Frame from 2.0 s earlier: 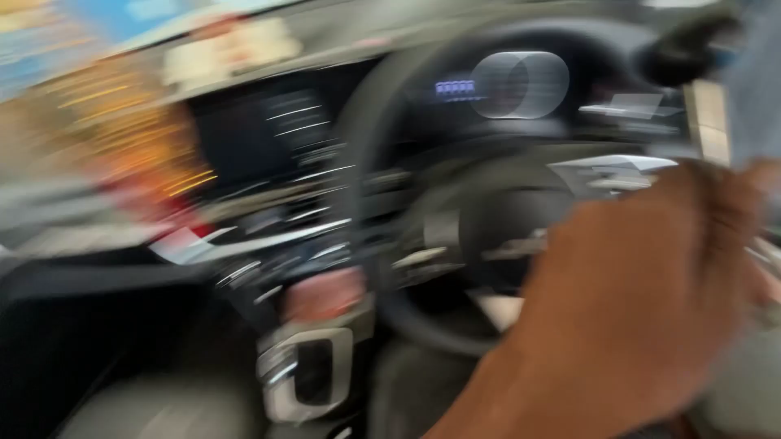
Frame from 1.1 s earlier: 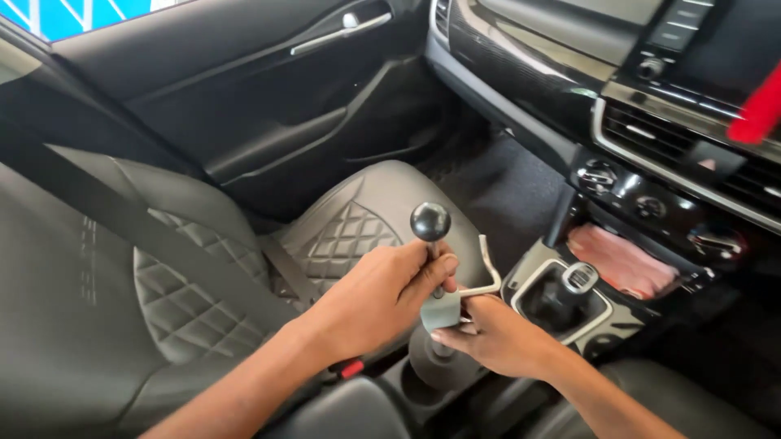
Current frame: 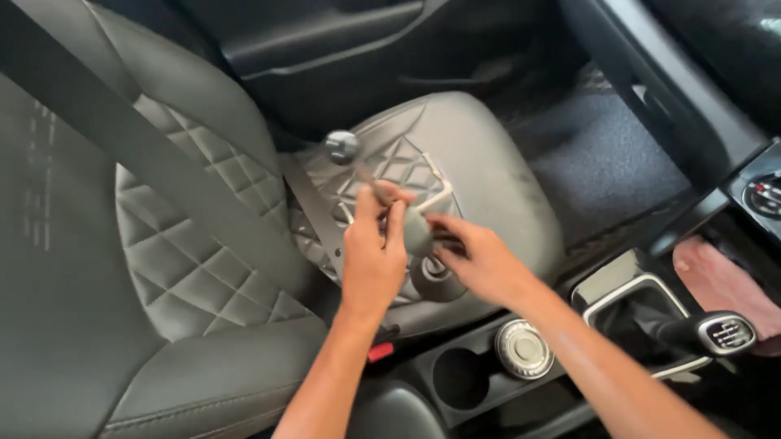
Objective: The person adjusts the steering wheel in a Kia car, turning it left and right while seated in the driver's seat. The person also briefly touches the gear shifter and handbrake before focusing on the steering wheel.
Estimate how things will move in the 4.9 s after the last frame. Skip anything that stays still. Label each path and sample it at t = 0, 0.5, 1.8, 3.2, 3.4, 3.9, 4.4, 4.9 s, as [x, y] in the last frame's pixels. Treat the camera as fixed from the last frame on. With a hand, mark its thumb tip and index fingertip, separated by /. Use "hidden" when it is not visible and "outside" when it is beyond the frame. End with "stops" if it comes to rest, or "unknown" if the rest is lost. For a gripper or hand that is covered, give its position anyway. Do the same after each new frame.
steering wheel holder tool with black knob: [412, 229] [399, 252] [468, 332] [468, 332] [468, 332] [468, 332] hidden hidden
gear shifter with silver-topped knob: [725, 333] [725, 333] [725, 333] [758, 334] outside outside outside outside
left hand: [404, 203]/[406, 195] [388, 214]/[373, 206] outside outside/[775, 337] outside outside unknown
right hand: [442, 256]/[436, 225] [519, 326]/[509, 309] outside outside outside outside unknown

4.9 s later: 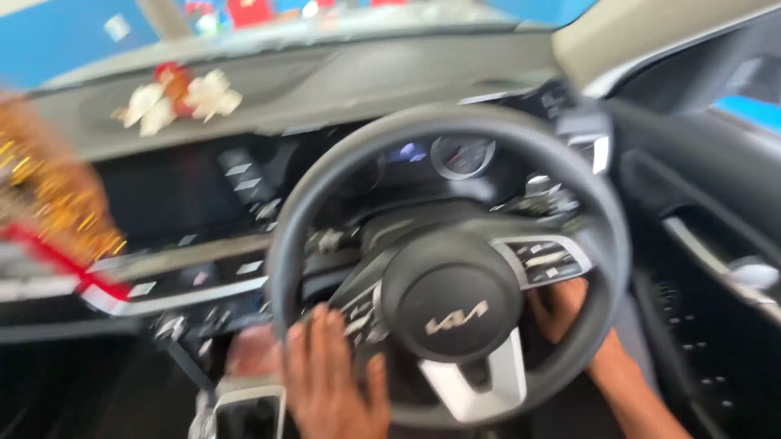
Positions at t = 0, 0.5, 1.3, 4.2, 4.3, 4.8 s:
black Kia steering wheel: [451, 299] [461, 281] [454, 289] [440, 316] [442, 315] [436, 317]
left hand: [377, 352]/[334, 315] [376, 342]/[335, 306] [381, 348]/[340, 314] [315, 338]/[292, 314] [352, 353]/[321, 324] [366, 347]/[297, 313]
right hand: [538, 284]/[543, 277] [396, 315]/[398, 305] [484, 303]/[485, 294] [623, 312]/[613, 292] [568, 306]/[570, 277] [497, 300]/[589, 185]

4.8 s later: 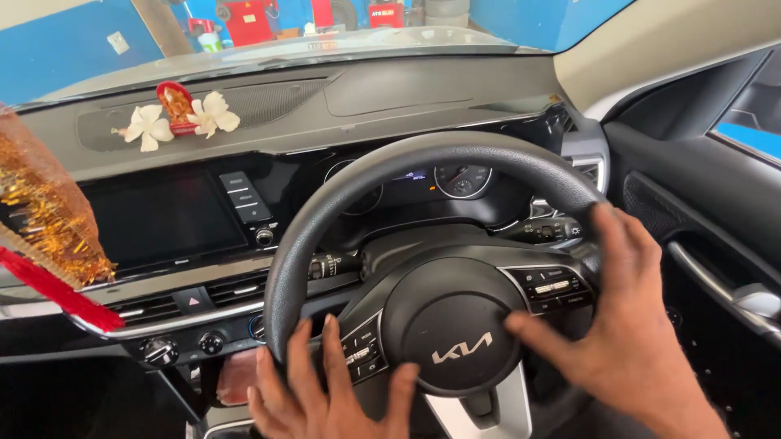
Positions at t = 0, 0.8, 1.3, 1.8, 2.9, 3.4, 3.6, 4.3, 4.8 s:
left hand: [393, 358]/[326, 324] [423, 360]/[320, 314] [417, 368]/[332, 318] [399, 364]/[330, 321] [393, 364]/[328, 323] [411, 378]/[329, 335] [420, 375]/[335, 332] stops
right hand: [522, 312]/[610, 203] [498, 335]/[595, 205] [578, 324]/[651, 235] [555, 329]/[653, 248] [521, 351]/[658, 251] [527, 352]/[661, 258] [526, 347]/[655, 255] [531, 351]/[661, 261] [532, 348]/[661, 263]

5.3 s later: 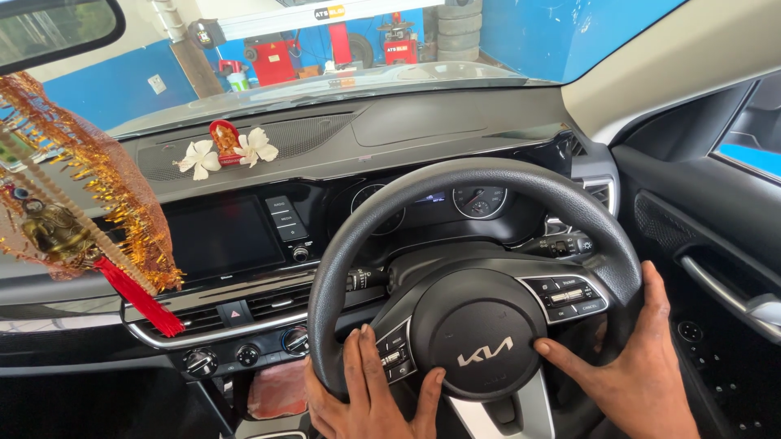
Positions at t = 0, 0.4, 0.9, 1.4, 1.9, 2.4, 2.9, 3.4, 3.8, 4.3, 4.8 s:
black Kia steering wheel: [478, 335] [478, 335] [479, 337] [491, 346] [488, 346] [485, 348] [489, 346] [485, 343] [483, 344] [484, 340] [490, 339]
left hand: [438, 369]/[364, 326] [438, 368]/[362, 326] [435, 366]/[358, 327] [420, 279]/[371, 223] [364, 252]/[331, 228] [362, 251]/[328, 228] [361, 254]/[327, 230] [370, 260]/[335, 233] [359, 254]/[324, 231] stops
right hand: [541, 345]/[655, 264] [542, 348]/[658, 266] [537, 326]/[635, 233] [448, 233]/[497, 145] [465, 212]/[489, 153] [468, 213]/[489, 151] [469, 212]/[489, 151] stops

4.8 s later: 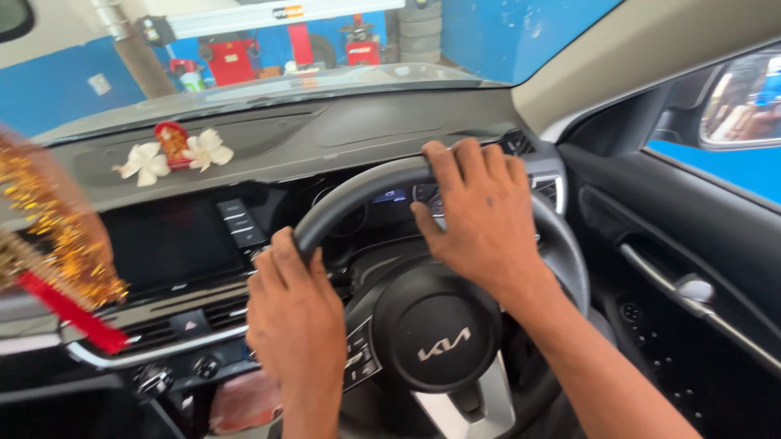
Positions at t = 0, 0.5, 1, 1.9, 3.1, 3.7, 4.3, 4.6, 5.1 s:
black Kia steering wheel: [438, 329] [444, 335] [448, 336] [451, 332] [448, 336] [444, 333] [457, 328] [449, 325] [362, 352]
black and silver car key fob: hidden hidden hidden hidden hidden hidden [780, 278] [663, 340] outside
left hand: [314, 254]/[279, 234] [318, 252]/[282, 234] [320, 255]/[285, 238] [325, 259]/[289, 240] [322, 260]/[283, 241] [327, 265]/[288, 245] [331, 258]/[293, 239] [326, 293]/[281, 264] [353, 382]/[318, 359]
right hand: [418, 209]/[428, 146] [423, 209]/[436, 147] [419, 197]/[455, 163] [420, 197]/[460, 165] [414, 197]/[454, 164] [453, 214]/[472, 160] outside [699, 316]/[647, 296] outside

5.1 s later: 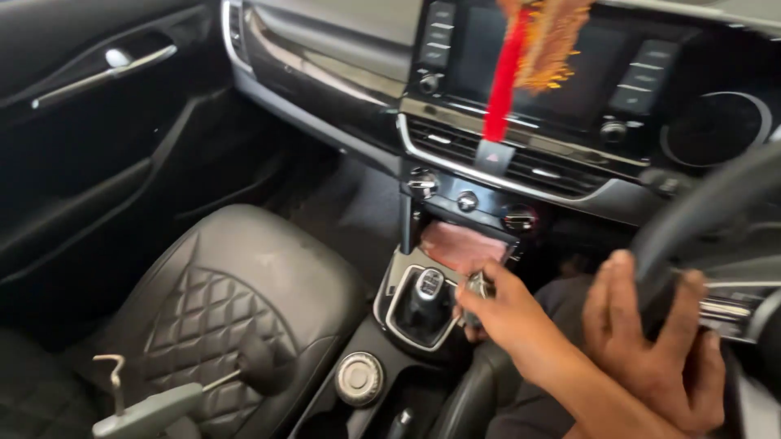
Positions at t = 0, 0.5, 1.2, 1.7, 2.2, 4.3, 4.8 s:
black Kia steering wheel: [750, 317] [715, 332] outside [775, 367] [754, 364] outside outside
black and silver car key fob: [476, 295] [457, 265] [464, 264] stops
left hand: [695, 334]/[663, 282] [648, 372]/[641, 323] [625, 398]/[628, 356] [726, 374]/[718, 313] [714, 367]/[693, 308] unknown
right hand: [463, 297]/[457, 286] [463, 236]/[445, 232] [495, 316]/[473, 312] outside outside unknown

